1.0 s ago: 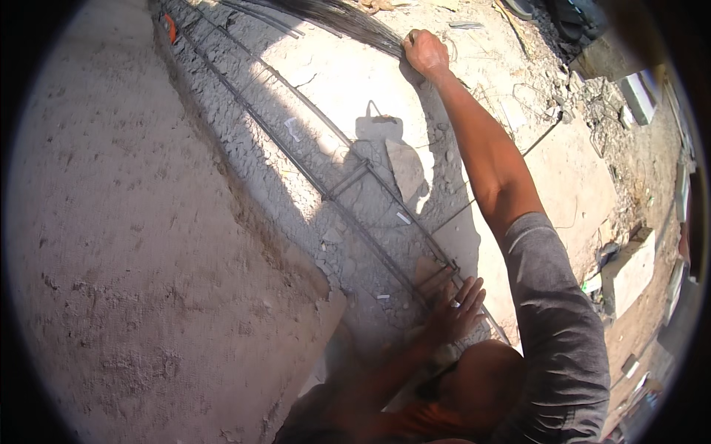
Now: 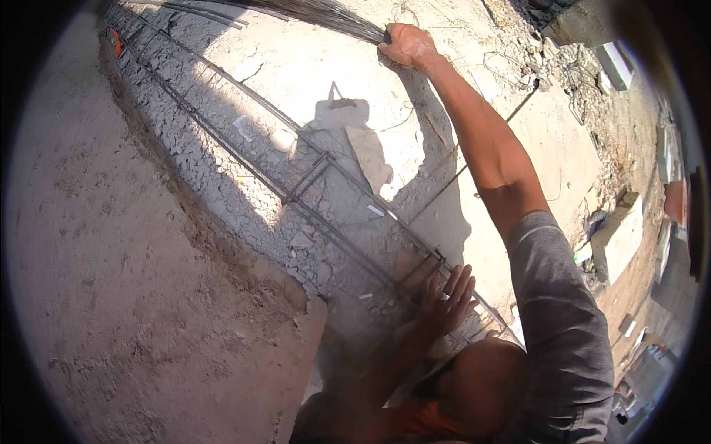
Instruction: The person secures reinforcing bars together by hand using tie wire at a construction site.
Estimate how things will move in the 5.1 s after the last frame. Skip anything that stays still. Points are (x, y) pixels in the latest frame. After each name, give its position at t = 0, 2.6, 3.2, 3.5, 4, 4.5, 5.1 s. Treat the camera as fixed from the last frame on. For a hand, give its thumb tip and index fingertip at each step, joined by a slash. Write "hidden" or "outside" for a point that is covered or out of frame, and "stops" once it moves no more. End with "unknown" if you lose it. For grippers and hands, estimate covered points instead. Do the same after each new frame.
bundle of dark tie wire: (317, 11) hidden (422, 222) (429, 231) (423, 219) (407, 204) (385, 181)
right hand: (387, 48)/(395, 39) (622, 399)/(649, 382) (490, 292)/(497, 253) (482, 302)/(497, 275) (477, 286)/(484, 275) (446, 244)/(447, 232) (360, 197)/(370, 192)

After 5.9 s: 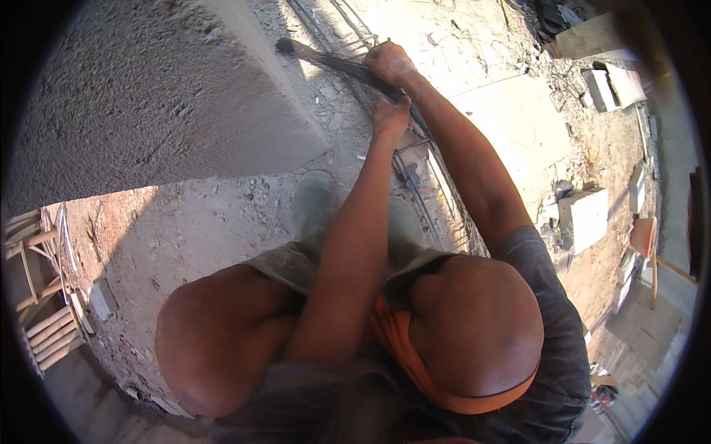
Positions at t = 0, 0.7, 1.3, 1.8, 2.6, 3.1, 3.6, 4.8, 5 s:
bundle of dark tie wire: (391, 90) (413, 106) (410, 108) (409, 108) (420, 121) stops
thin strands of tie wire: hidden hidden hidden hidden hidden hidden (458, 191) (541, 246) (550, 150)
left hand: (409, 97)/(401, 110) (407, 100)/(403, 109) (400, 102)/(399, 109) (405, 102)/(399, 108) (390, 100)/(394, 105) (392, 94)/(407, 106) (447, 159)/(454, 178) (485, 96)/(509, 108) (488, 103)/(516, 119)
right hand: (367, 60)/(371, 61) (419, 92)/(423, 96) (432, 125)/(434, 125) (431, 125)/(432, 127) (438, 167)/(439, 174) (463, 204)/(458, 210) (465, 191)/(463, 183) (504, 242)/(510, 220) (543, 180)/(561, 159)

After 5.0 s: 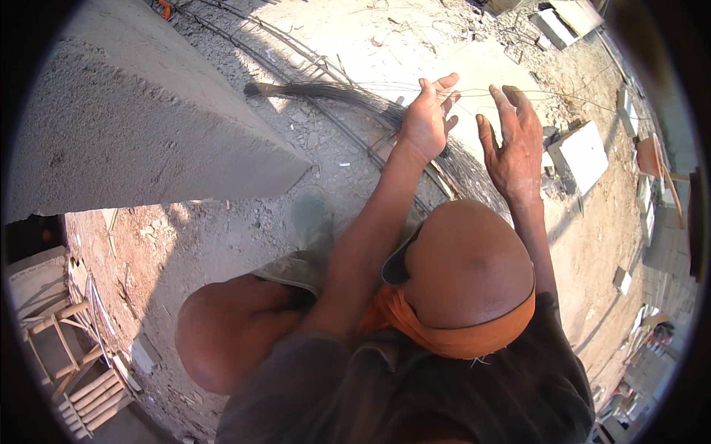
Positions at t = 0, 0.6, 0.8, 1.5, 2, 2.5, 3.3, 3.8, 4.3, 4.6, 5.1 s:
thin strands of tie wire: (489, 92) (444, 106) (439, 102) (580, 119) (575, 64) hidden hidden hidden hidden hidden hidden
left hand: (421, 77)/(454, 81) (438, 104)/(428, 98) (401, 103)/(374, 85) (484, 32)/(482, 69) unknown
right hand: (487, 120)/(495, 93) (455, 115)/(447, 116) (447, 112)/(438, 116) (591, 166)/(587, 156) (551, 223)/(554, 204) unknown

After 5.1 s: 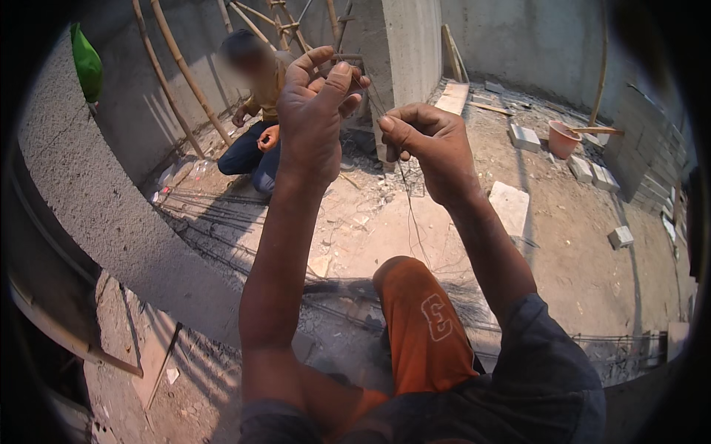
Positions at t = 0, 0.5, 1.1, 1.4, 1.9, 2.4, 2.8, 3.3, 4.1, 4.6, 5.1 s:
thin strands of tie wire: (400, 166) (400, 167) (392, 172) (391, 173) (390, 176) (389, 178) (384, 179) (370, 111) (333, 178) (276, 218) (272, 85)
left hand: (344, 65)/(340, 59) (367, 81)/(372, 81) (347, 74)/(358, 78) (346, 75)/(359, 80) (350, 81)/(360, 85) (351, 88)/(344, 63) (334, 81)/(341, 71) (265, 61)/(274, 61) (179, 90)/(181, 95) (172, 87)/(167, 101) (169, 94)/(163, 111)
right hand: (387, 124)/(384, 126) (388, 122)/(386, 125) (380, 135)/(380, 139) (379, 140)/(380, 142) (379, 143)/(378, 147) (378, 145)/(377, 148) (373, 144)/(370, 145) (390, 129)/(388, 117) (361, 211)/(352, 190) (338, 201)/(334, 196) (344, 87)/(326, 77)

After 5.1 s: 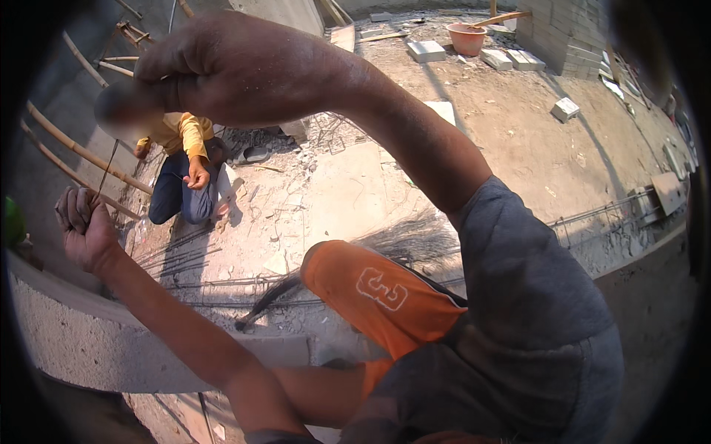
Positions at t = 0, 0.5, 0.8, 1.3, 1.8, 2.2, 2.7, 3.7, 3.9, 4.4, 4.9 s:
thin strands of tie wire: (118, 142) (111, 153) (198, 230) (208, 252) (235, 246) (212, 120) (204, 147) (244, 236) (195, 137) (248, 226) (245, 289)
left hand: (59, 202)/(62, 219) (70, 192)/(72, 209) (62, 187)/(64, 203) (65, 194)/(67, 210) (86, 162)/(93, 171) (79, 152)/(86, 166) (63, 163)/(75, 180) (80, 163)/(88, 180) (75, 188)/(81, 206) (67, 220)/(76, 238) (60, 228)/(70, 247)
right hand: (150, 114)/(141, 111) (145, 153)/(144, 153) (228, 212)/(227, 208) (257, 243)/(257, 230) (294, 239)/(286, 237) (273, 101)/(264, 99) (264, 120)/(261, 120) (295, 224)/(289, 218) (233, 165)/(202, 147) (305, 250)/(268, 241) (346, 292)/(322, 284)

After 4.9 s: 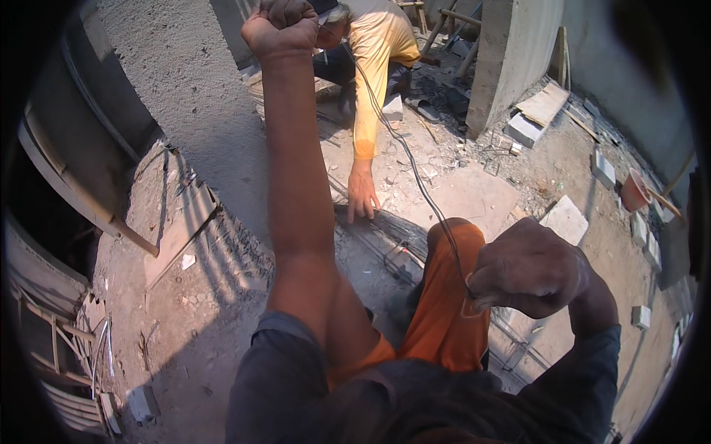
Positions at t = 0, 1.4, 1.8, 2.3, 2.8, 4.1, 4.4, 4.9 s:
thin strands of tie wire: (428, 198) (537, 64) (579, 53) (430, 195) (486, 144) (455, 134) (546, 40) (531, 82)
left hand: outside/(258, 16) outside outside/(280, 9) outside/(291, 4) outside outside outside outside
right hand: (505, 272)/(499, 252) (582, 111)/(578, 101) (640, 140)/(615, 119) (493, 286)/(480, 273) (522, 186)/(524, 179) (485, 153)/(486, 154) (572, 89)/(561, 74) (555, 147)/(553, 134)

